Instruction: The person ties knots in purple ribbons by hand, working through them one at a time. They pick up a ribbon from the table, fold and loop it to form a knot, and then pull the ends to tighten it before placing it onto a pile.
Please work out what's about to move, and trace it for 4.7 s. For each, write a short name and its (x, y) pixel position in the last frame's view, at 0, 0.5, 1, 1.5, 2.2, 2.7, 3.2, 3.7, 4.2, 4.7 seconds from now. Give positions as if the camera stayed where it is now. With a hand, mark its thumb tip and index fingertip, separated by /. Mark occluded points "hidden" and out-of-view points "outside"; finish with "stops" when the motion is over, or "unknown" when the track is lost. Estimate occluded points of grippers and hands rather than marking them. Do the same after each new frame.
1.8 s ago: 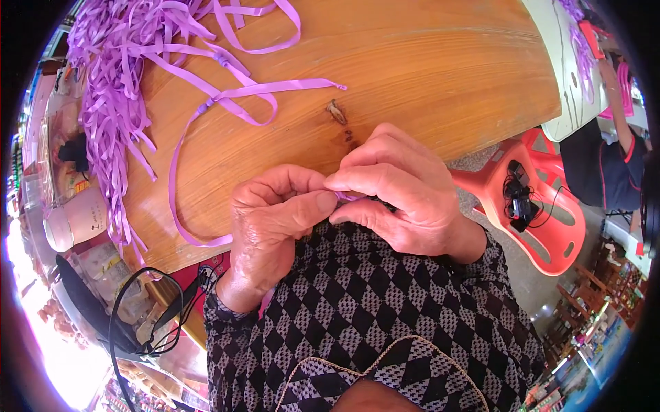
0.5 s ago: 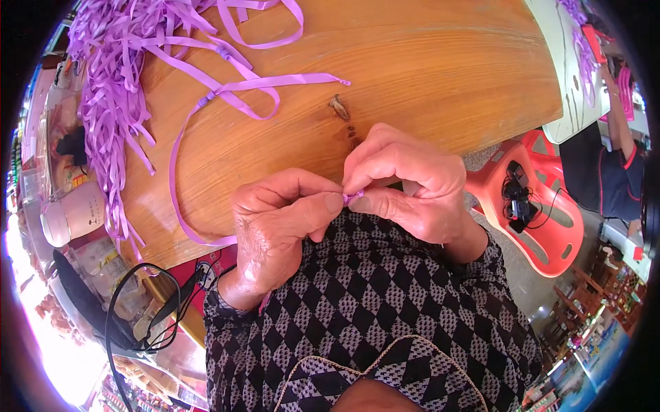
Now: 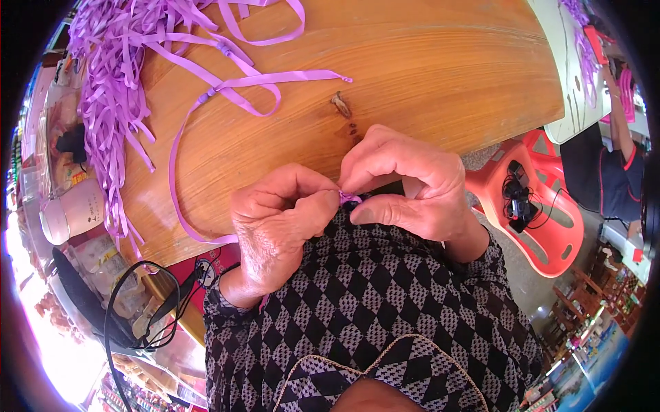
left hand: (330, 194)/(333, 195) (329, 186)/(332, 188) (335, 194)/(337, 188) (341, 190)/(342, 184) (342, 199)/(342, 189) (337, 194)/(340, 183) (339, 206)/(340, 198) (334, 203)/(336, 188) (335, 212)/(334, 206) (332, 205)/(331, 199)
right hand: (351, 219)/(355, 191) (338, 211)/(339, 171) (354, 202)/(357, 183) (366, 195)/(370, 179) (354, 225)/(350, 167) (359, 217)/(361, 165) (350, 216)/(356, 190) (351, 212)/(355, 182) (351, 216)/(361, 205) (355, 208)/(353, 183)

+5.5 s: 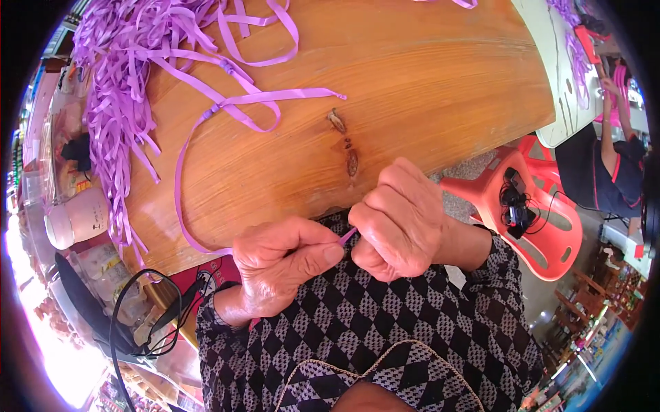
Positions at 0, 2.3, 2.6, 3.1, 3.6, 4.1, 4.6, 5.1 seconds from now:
purple ribbon with clasp: (178, 180) (339, 89) (329, 77) (323, 169) (363, 205) (361, 213) (327, 176) (328, 178)
left hand: (336, 246)/(330, 242) (119, 162)/(127, 164) (97, 164)/(105, 149) (163, 170)/(165, 134) (300, 189)/(303, 157) (314, 185)/(308, 164) (317, 192)/(310, 169) (319, 192)/(313, 171)
right hand: (378, 223)/(368, 210) (575, 104)/(573, 98) (571, 112)/(565, 102) (500, 114)/(494, 94) (347, 166)/(337, 150) (339, 169)/(334, 163) (340, 179)/(335, 162) (343, 175)/(339, 168)

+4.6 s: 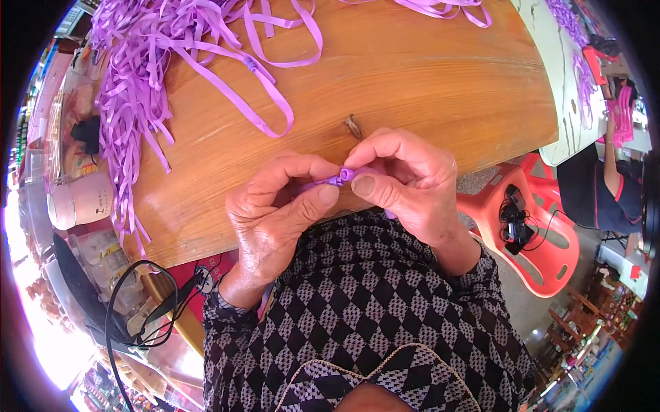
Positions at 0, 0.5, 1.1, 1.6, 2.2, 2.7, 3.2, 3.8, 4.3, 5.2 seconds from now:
purple ribbon with clasp: (343, 177) (343, 179) (342, 169) (334, 169) (331, 168) (327, 170) (325, 168) (324, 168) (318, 166) (315, 163)
left hand: (333, 192)/(328, 169) (335, 192)/(331, 171) (336, 198)/(332, 179) (338, 199)/(334, 183) (337, 195)/(335, 178) (335, 202)/(332, 189) (341, 202)/(337, 187) (340, 199)/(337, 178) (318, 213)/(329, 181) (341, 203)/(334, 187)
right hand: (356, 181)/(352, 164) (358, 178)/(355, 171) (358, 189)/(356, 183) (354, 192)/(355, 183) (348, 194)/(356, 179) (350, 200)/(356, 188) (349, 195)/(357, 188) (348, 193)/(357, 181) (345, 199)/(351, 187) (346, 198)/(354, 187)

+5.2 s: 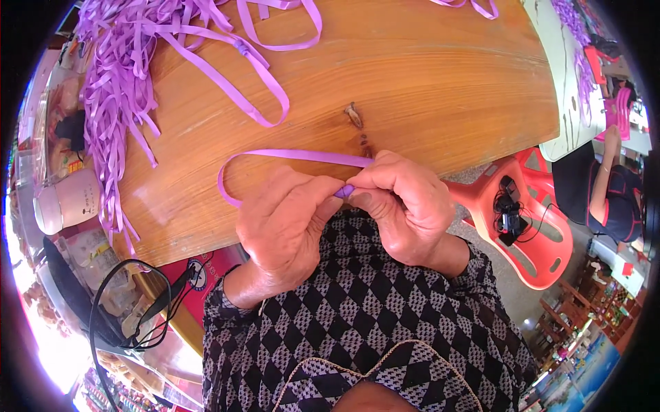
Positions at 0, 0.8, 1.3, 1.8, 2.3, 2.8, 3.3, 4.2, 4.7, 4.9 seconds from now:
purple ribbon with clasp: (315, 156) (315, 158) (314, 157) (315, 157) (311, 156) (309, 158) (277, 141) outside hidden hidden
purple ribbon with clasp: (271, 125) (271, 125) (271, 125) (271, 125) (271, 125) (271, 125) (271, 125) (271, 125) (324, 180) (259, 177)
left hand: (342, 199)/(335, 181) (339, 191)/(333, 173) (339, 188)/(332, 174) (342, 195)/(340, 174) (335, 181)/(329, 173) (329, 186)/(327, 174) (326, 169)/(332, 156) (258, 150)/(250, 116) (304, 195)/(314, 185) (240, 204)/(232, 190)
right hand: (348, 194)/(357, 181) (349, 188)/(358, 179) (346, 186)/(355, 176) (353, 190)/(362, 175) (346, 191)/(357, 180) (344, 189)/(350, 181) (349, 186)/(356, 145) unknown

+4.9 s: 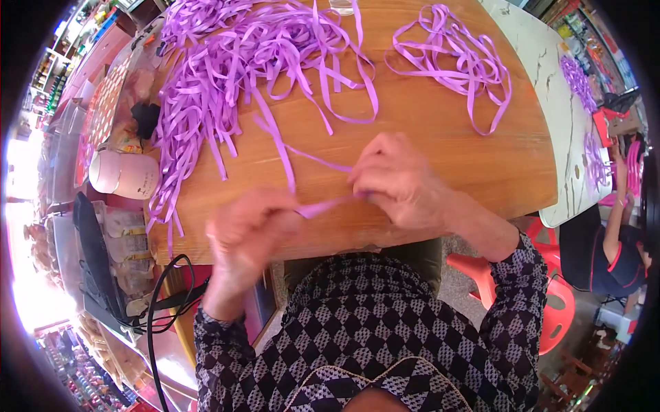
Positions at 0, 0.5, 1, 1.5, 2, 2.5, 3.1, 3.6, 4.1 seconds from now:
purple ribbon with clasp: (315, 209) (268, 164) (297, 198) (285, 226) (284, 228) (285, 226) (290, 227) (360, 218) (363, 211)
left hand: (299, 223)/(299, 211) (182, 166)/(174, 151) (380, 231)/(377, 237) (387, 240)/(390, 199) (383, 227)/(384, 210) (376, 223)/(374, 221) (384, 215)/(385, 209) (334, 185)/(337, 173) (351, 198)/(349, 170)
right hand: (372, 195)/(358, 190) (428, 190)/(429, 179) (423, 216)/(421, 217) (400, 242)/(404, 223) (399, 214)/(393, 208) (393, 230)/(401, 204) (397, 219)/(402, 211) (405, 229)/(412, 222) (403, 229)/(408, 225)

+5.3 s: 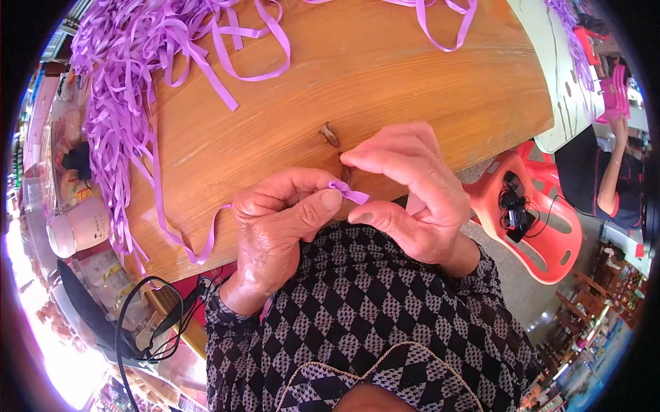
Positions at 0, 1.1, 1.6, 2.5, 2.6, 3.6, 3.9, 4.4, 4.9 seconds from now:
purple ribbon with clasp: (212, 232) (220, 245) (216, 251) (218, 252) (219, 254) (221, 264) (221, 267) (223, 270) (218, 253)
left hand: (332, 193)/(335, 182) (323, 183)/(334, 181) (325, 187)/(329, 187) (335, 210)/(337, 196) (334, 205)/(336, 192) (351, 227)/(352, 199) (345, 219)/(343, 205) (343, 214)/(342, 202) (338, 210)/(338, 196)
right hand: (355, 213)/(363, 157) (356, 198)/(359, 181) (352, 197)/(351, 179) (352, 217)/(347, 183) (348, 221)/(345, 179) (355, 221)/(357, 202) (358, 223)/(357, 192) (367, 212)/(371, 185) (363, 203)/(366, 189)

